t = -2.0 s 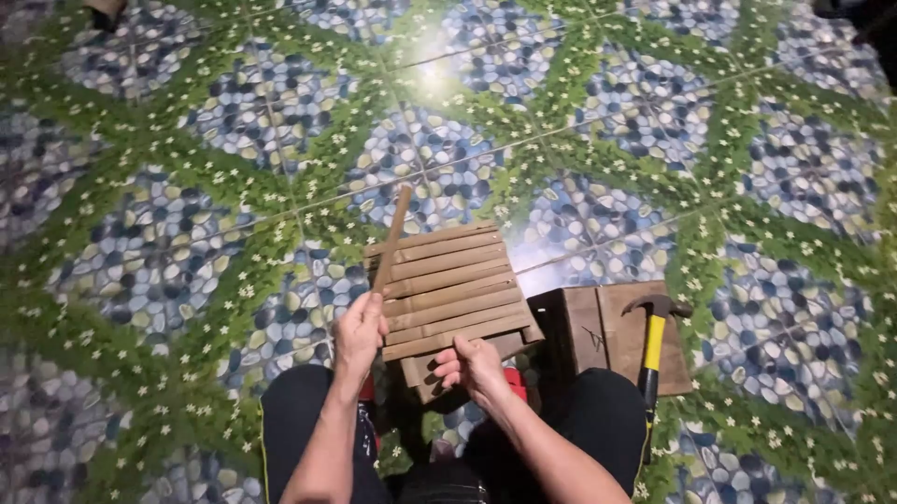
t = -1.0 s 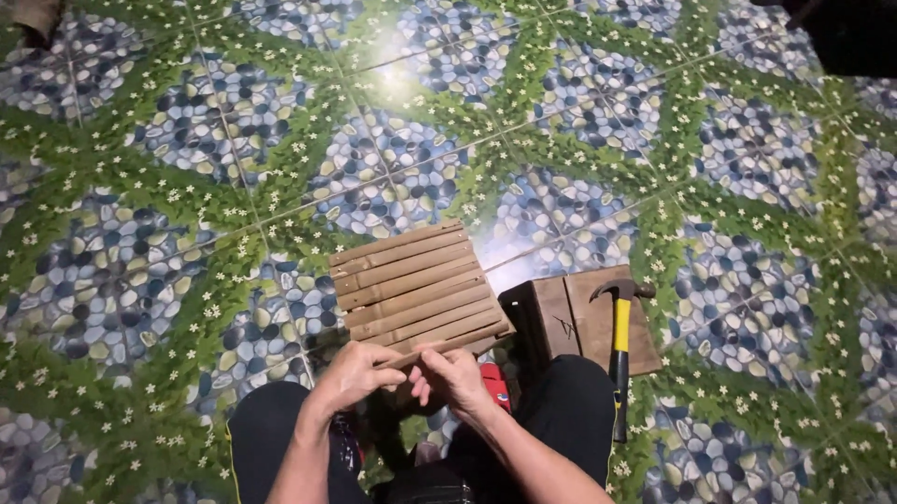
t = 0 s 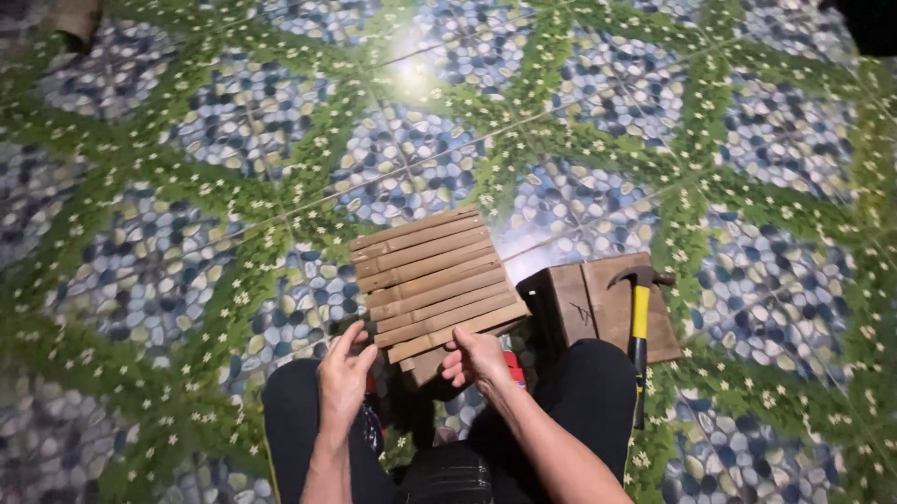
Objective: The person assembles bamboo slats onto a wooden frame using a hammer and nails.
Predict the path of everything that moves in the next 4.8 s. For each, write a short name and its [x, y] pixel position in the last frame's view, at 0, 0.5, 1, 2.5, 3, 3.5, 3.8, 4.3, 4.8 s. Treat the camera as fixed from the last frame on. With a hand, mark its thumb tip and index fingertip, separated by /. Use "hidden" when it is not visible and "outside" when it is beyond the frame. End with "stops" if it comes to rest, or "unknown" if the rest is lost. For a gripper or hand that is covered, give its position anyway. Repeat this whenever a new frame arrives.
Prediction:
bamboo slat: [440, 291] [440, 291] [440, 291] [440, 291] [440, 291] [441, 296] [441, 293] [444, 286] [386, 271]
left hand: [371, 348]/[363, 324] [356, 340]/[345, 335] [366, 331]/[357, 332] [372, 325]/[366, 318] [369, 325]/[369, 315] [375, 325]/[373, 311] [380, 328]/[375, 310] [397, 327]/[377, 302] [384, 319]/[395, 321]
right hand: [455, 327]/[447, 348] [538, 286]/[538, 280] [528, 299]/[525, 293] [465, 326]/[476, 273] [461, 340]/[448, 290] [443, 323]/[448, 291] [473, 307]/[444, 280] [439, 288]/[427, 286] [437, 295]/[439, 290]

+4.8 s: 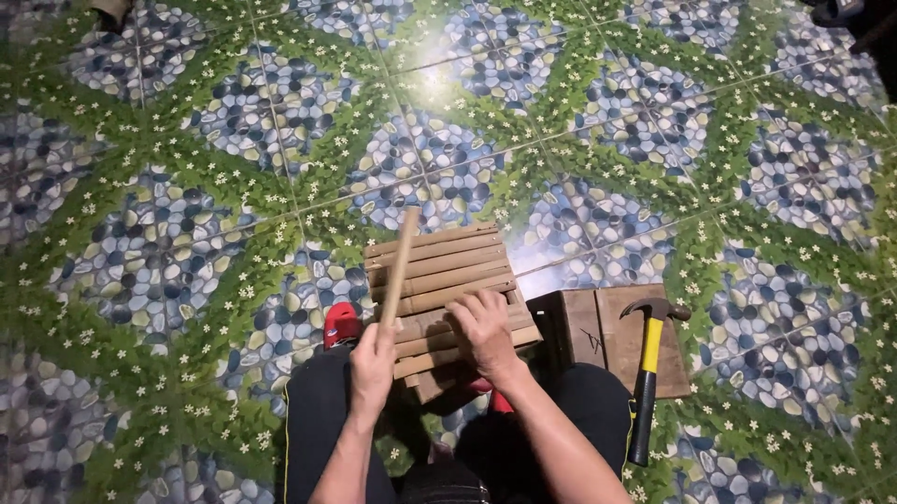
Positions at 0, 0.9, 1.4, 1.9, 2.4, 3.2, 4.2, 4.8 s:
bamboo slat: [397, 280] [390, 302] [355, 297] [421, 313] [396, 318] [364, 311] [401, 319] [395, 321]
bamboo slat: [451, 326] [456, 321] [438, 328] [436, 317] [410, 315] [379, 306] [414, 316] [409, 319]
bamboo slat: [455, 339] [455, 339] [455, 339] [455, 339] [464, 336] [466, 337] [433, 324] [423, 322]
left hand: [391, 329]/[402, 332] [400, 335]/[407, 331] [377, 330]/[378, 318] [431, 352]/[433, 348] [423, 351]/[426, 332] [397, 338]/[397, 318] [421, 346]/[423, 338] [427, 362]/[429, 347]
right hand: [448, 310]/[451, 305] [462, 321]/[454, 322] [459, 306]/[457, 306] [428, 337]/[434, 322] [449, 331]/[449, 319] [465, 343]/[458, 341] [425, 342]/[433, 328] [439, 344]/[433, 311]

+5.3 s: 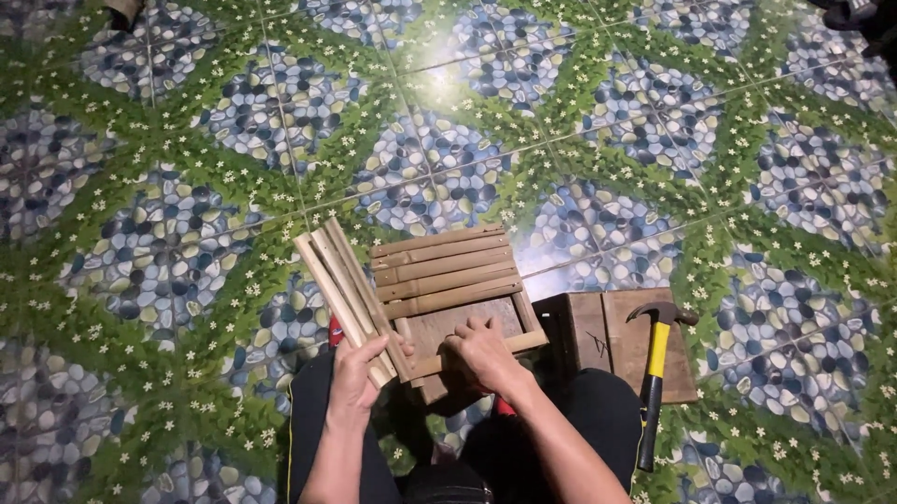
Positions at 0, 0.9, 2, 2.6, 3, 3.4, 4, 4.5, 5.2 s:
yellow and black claw hammer: [656, 363] [656, 363] [656, 363] [656, 363] [656, 363] [656, 363] [656, 363] [656, 358] [690, 346]
bamboo slat: [476, 353] [441, 318] hidden hidden hidden hidden hidden hidden hidden
bamboo slat: [341, 311] [398, 322] hidden hidden hidden hidden hidden hidden hidden
bamboo slat: [355, 304] [414, 318] hidden hidden hidden hidden hidden hidden hidden
bamboo slat: [370, 300] [429, 318] hidden hidden hidden hidden hidden hidden hidden
left hand: [389, 339]/[400, 340] [432, 350]/[436, 338] [484, 404]/[475, 340] [418, 345]/[405, 316] [420, 345]/[406, 316] [419, 344]/[405, 317] [415, 343]/[401, 316] [412, 342]/[399, 318] [417, 356]/[383, 321]
right hand: [460, 359]/[449, 348] [427, 344]/[435, 335] [510, 332]/[524, 322] [596, 355]/[590, 326] [614, 354]/[617, 319] [640, 350]/[641, 317] [650, 347]/[660, 337] [644, 356]/[659, 360] [683, 339]/[691, 340]

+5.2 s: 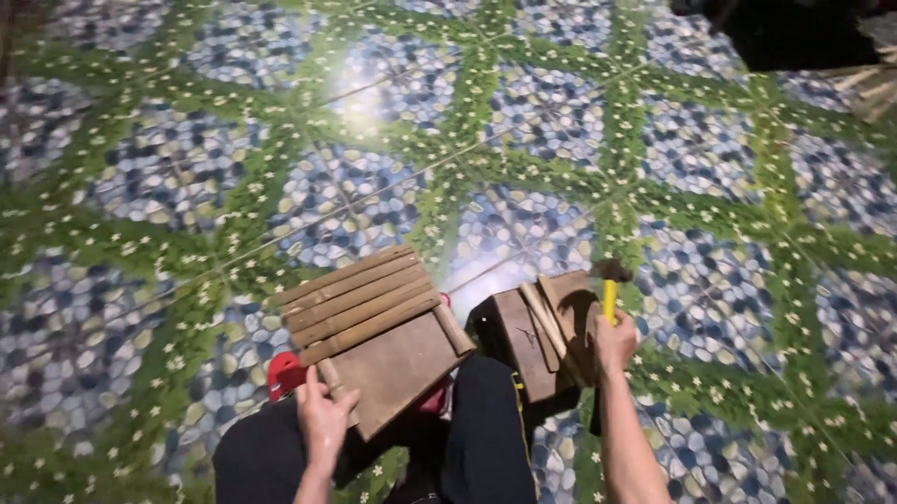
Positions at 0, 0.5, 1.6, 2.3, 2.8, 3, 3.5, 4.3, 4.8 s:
yellow and black claw hammer: [608, 322] [492, 324] [490, 357] [479, 360] [472, 364] [475, 366] [475, 368] [467, 366] [475, 365]
bamboo slatted frame: [364, 316] [364, 316] [375, 331] stops
left hand: [356, 394]/[315, 367] [350, 401]/[330, 374] [387, 372]/[367, 323] [388, 355]/[373, 322] [400, 349]/[382, 323] [406, 348]/[384, 322] stops
right hand: [601, 317]/[610, 316] [480, 342]/[477, 319] [485, 373]/[483, 373] [475, 382]/[473, 359] [472, 386]/[468, 362] [472, 387]/[470, 360] [469, 389]/[465, 359] stops

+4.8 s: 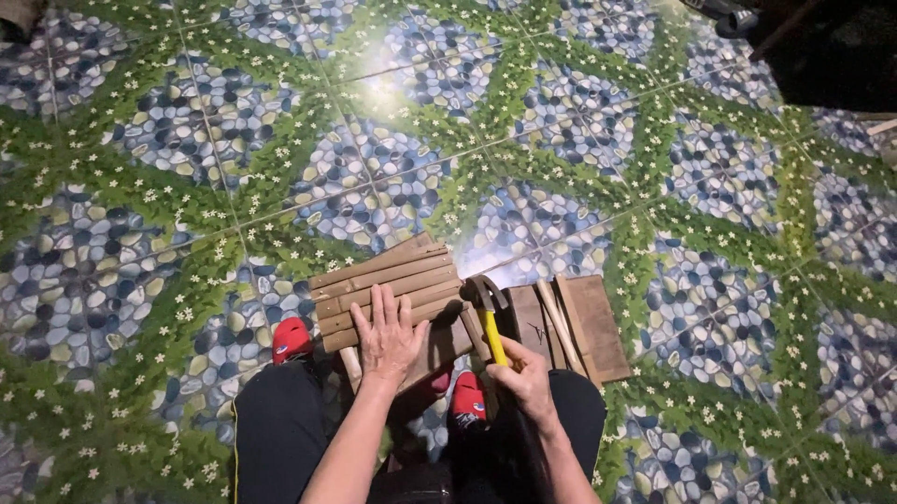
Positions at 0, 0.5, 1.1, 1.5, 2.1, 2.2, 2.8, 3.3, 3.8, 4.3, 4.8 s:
yellow and black claw hammer: [496, 346] [495, 349] [488, 345] [497, 349] [486, 343] [487, 344] [505, 345] [512, 334] [512, 331] [506, 333] [505, 333]
left hand: [426, 324]/[406, 294] [426, 323]/[407, 294] [427, 323]/[406, 294] [427, 324]/[407, 294] [427, 323]/[406, 294] [427, 322]/[406, 294] [427, 322]/[406, 295] [438, 325]/[423, 262] [434, 326]/[420, 261] [432, 331]/[415, 272] [424, 335]/[418, 282]
right hand: [489, 368]/[484, 336] [487, 369]/[483, 338] [483, 370]/[479, 343] [488, 370]/[484, 341] [480, 368]/[475, 345] [481, 369]/[478, 340] [492, 365]/[493, 344] [499, 350]/[497, 336] [502, 344]/[500, 333] [496, 349]/[493, 338] [496, 350]/[489, 336]

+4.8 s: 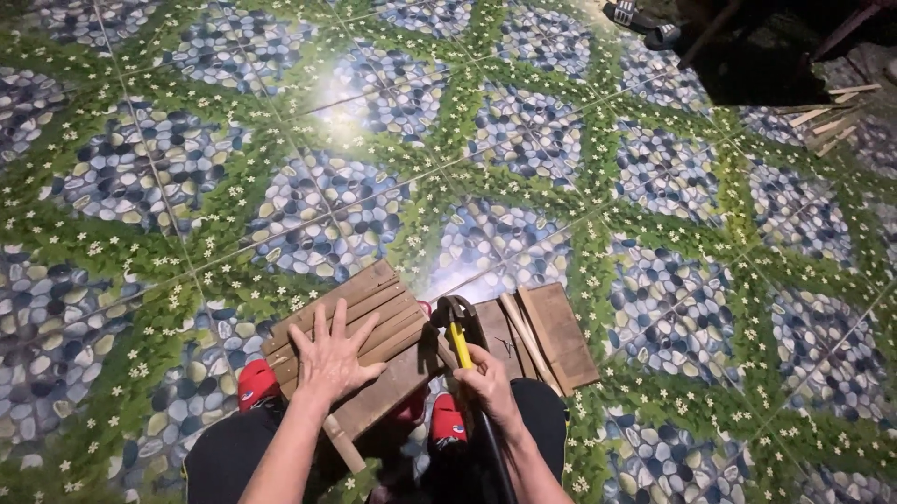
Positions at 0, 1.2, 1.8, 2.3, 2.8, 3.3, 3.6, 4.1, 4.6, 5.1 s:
yellow and black claw hammer: [462, 354] [450, 372] [458, 361] [457, 371] [450, 369] [449, 370] [450, 363] [450, 365] [483, 359] [467, 347]
left hand: [386, 365]/[376, 312] [386, 335]/[363, 301] [385, 334]/[364, 303] [386, 330]/[361, 302] [387, 332]/[361, 302] [387, 331]/[360, 303] [388, 332]/[362, 303] [388, 331]/[362, 303] [385, 333]/[360, 306] [398, 364]/[386, 346]
right hand: [455, 373]/[448, 359] [443, 391]/[434, 369] [451, 378]/[445, 364] [447, 381]/[445, 357] [440, 378]/[436, 359] [440, 381]/[436, 362] [440, 373]/[439, 368] [440, 378]/[437, 363] [470, 364]/[476, 348] [450, 353]/[457, 340]

